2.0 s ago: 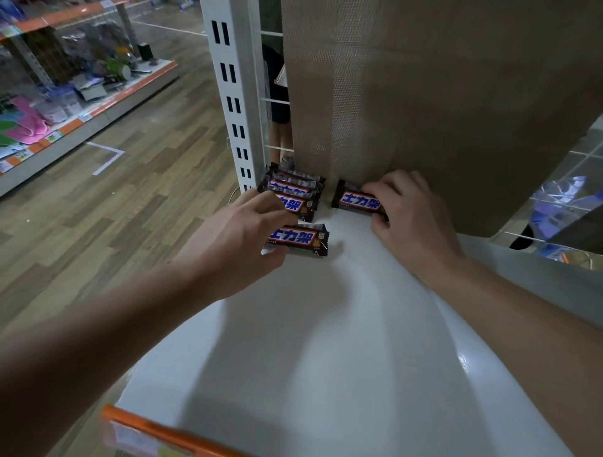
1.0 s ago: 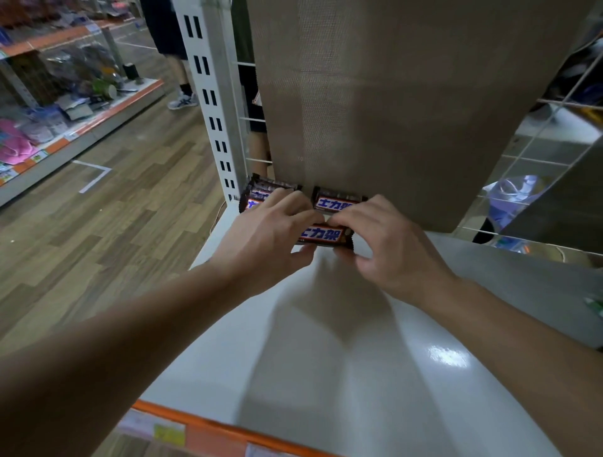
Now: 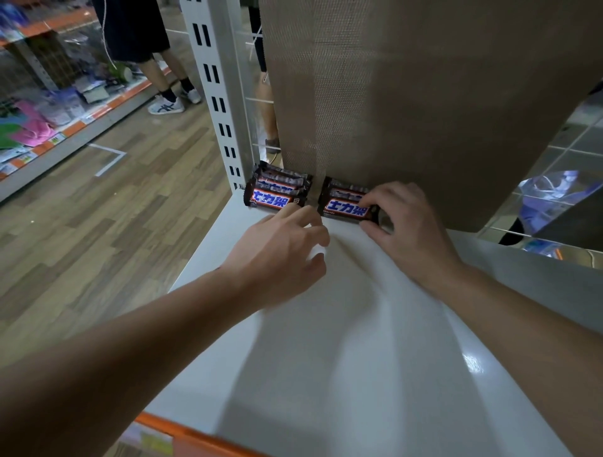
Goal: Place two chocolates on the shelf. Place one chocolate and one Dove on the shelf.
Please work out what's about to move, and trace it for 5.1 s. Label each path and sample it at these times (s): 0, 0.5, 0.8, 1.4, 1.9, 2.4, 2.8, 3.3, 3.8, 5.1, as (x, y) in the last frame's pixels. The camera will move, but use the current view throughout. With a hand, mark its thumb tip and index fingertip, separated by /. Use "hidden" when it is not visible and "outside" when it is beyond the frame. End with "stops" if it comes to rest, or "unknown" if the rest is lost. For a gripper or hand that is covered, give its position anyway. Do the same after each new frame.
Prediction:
left hand: (327, 250)/(330, 238) (321, 253)/(326, 243) (309, 255)/(313, 244) (247, 388)/(257, 335) unknown
right hand: (364, 222)/(363, 207) (362, 220)/(363, 203) (362, 215)/(365, 201) (365, 339)/(368, 303) unknown

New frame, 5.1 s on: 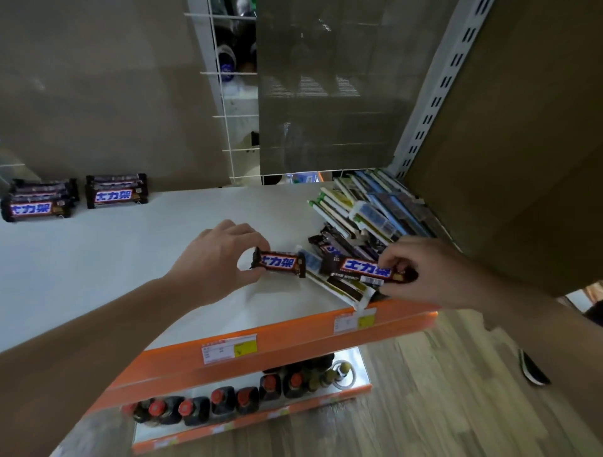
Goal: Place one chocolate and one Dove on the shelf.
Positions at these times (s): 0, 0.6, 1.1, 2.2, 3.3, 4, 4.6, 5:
small Snickers bar: (279, 262) (280, 277) (252, 273) (126, 242) (111, 205) stops
white Dove bar: (334, 280) (325, 271) (323, 260) (232, 212) (202, 187) (254, 185) (196, 186) (194, 183)
left hand: (268, 267)/(271, 249) (278, 285)/(286, 263) (250, 278)/(258, 259) (120, 256)/(122, 231) (105, 209)/(105, 191) (113, 209)/(113, 188) (118, 212)/(115, 188) (114, 210)/(116, 188)
right hand: (379, 290)/(377, 269) (324, 281)/(330, 264) (332, 273)/(321, 258) (258, 227)/(240, 204) (227, 194)/(209, 179) (274, 195)/(258, 173) (226, 192)/(207, 179) (220, 188)/(202, 176)

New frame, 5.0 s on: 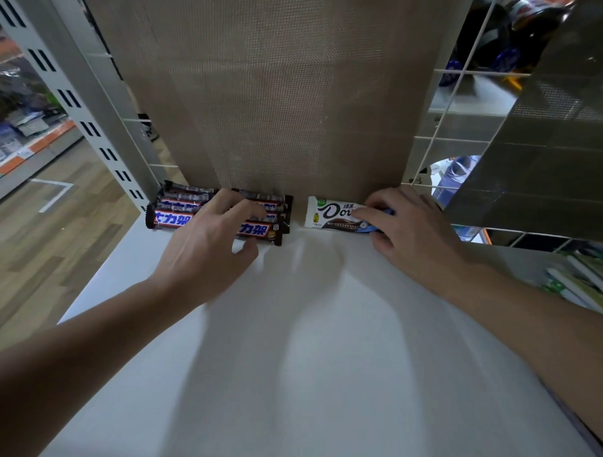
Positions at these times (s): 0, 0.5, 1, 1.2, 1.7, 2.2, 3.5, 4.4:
white Dove bar: (345, 216) (343, 217) (346, 217) (350, 219) (362, 226) stops
long Snickers bar: hidden hidden hidden hidden outside outside outside (480, 305)
left hand: (255, 241)/(264, 213) (259, 243)/(266, 220) (261, 252)/(266, 228) (279, 271)/(285, 247) (344, 422)/(345, 381) unknown
right hand: (379, 231)/(360, 210) (380, 234)/(359, 211) (380, 239)/(364, 215) (388, 257)/(371, 231) (413, 409)/(406, 351) unknown

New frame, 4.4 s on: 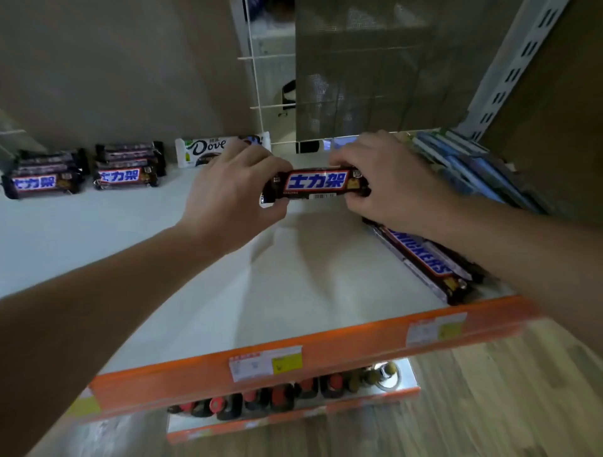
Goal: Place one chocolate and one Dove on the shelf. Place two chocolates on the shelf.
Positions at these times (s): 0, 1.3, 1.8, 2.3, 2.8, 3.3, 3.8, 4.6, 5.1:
long Snickers bar: (316, 183) (320, 139) (320, 137) (327, 139) stops
left hand: (286, 194)/(288, 167) (304, 138)/(298, 122) (301, 145)/(296, 122) (214, 149)/(208, 142) (216, 154)/(209, 139) (215, 150)/(208, 134) (232, 157)/(227, 145) (268, 269)/(264, 248) (399, 325)/(386, 277)
right hand: (345, 191)/(331, 163) (337, 145)/(330, 124) (335, 145)/(334, 123) (256, 145)/(252, 139) (249, 155)/(245, 134) (252, 153)/(244, 136) (259, 156)/(260, 150) (336, 224)/(333, 203) outside

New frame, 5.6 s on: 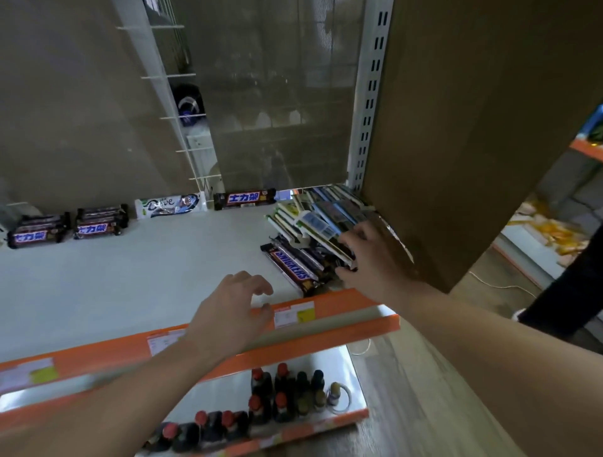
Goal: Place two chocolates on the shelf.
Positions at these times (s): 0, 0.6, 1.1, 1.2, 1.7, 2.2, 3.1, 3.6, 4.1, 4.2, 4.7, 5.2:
long Snickers bar: (291, 267) (287, 275) (262, 291) (257, 291) (215, 292) (208, 297) (145, 271) (102, 288) (135, 250) (147, 241) (180, 237) (188, 234)
long Snickers bar: (301, 256) (294, 257) (290, 268) (290, 267) (270, 267) (274, 271) (260, 236) (200, 251) (211, 218) (219, 208) (240, 196) (240, 204)
left hand: (268, 301)/(275, 288) (291, 282)/(298, 264) (256, 296)/(265, 275) (252, 295)/(260, 270) (203, 290)/(215, 269) (202, 289)/(210, 275) (129, 281)/(136, 255) (86, 300)/(91, 274) (125, 258)/(126, 236) (136, 250)/(135, 228) (169, 247)/(173, 224) (177, 245)/(181, 223)
right hand: (336, 273)/(341, 247) (312, 278)/(304, 266) (295, 279)/(291, 263) (292, 278)/(290, 261) (272, 265)/(268, 256) (267, 278)/(277, 269) (265, 244)/(251, 225) (206, 261)/(194, 244) (215, 226)/(205, 209) (222, 218)/(214, 199) (248, 204)/(239, 189) (244, 213)/(236, 197)

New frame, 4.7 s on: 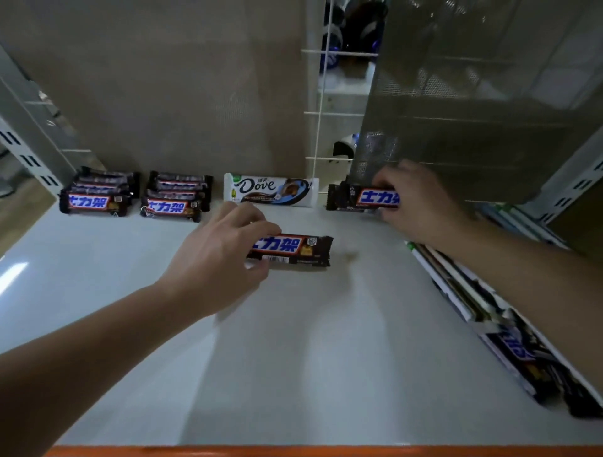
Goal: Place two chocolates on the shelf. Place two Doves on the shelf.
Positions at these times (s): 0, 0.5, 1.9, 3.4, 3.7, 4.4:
long Snickers bar: (285, 248) (298, 246) (375, 223) (395, 221) stops
long Snickers bar: (375, 198) (370, 210) (385, 208) stops
white Dove bar: (587, 337) (587, 337) (587, 337) (587, 337) (587, 337) outside
left hand: (269, 261)/(279, 227) (280, 262)/(292, 229) (368, 232)/(369, 204) (386, 245)/(389, 220) (477, 272)/(492, 252) (593, 330)/outside
right hand: (382, 213)/(375, 186) (371, 224)/(364, 196) (418, 260)/(415, 224) (474, 203)/(472, 192) (595, 237)/(602, 243) outside

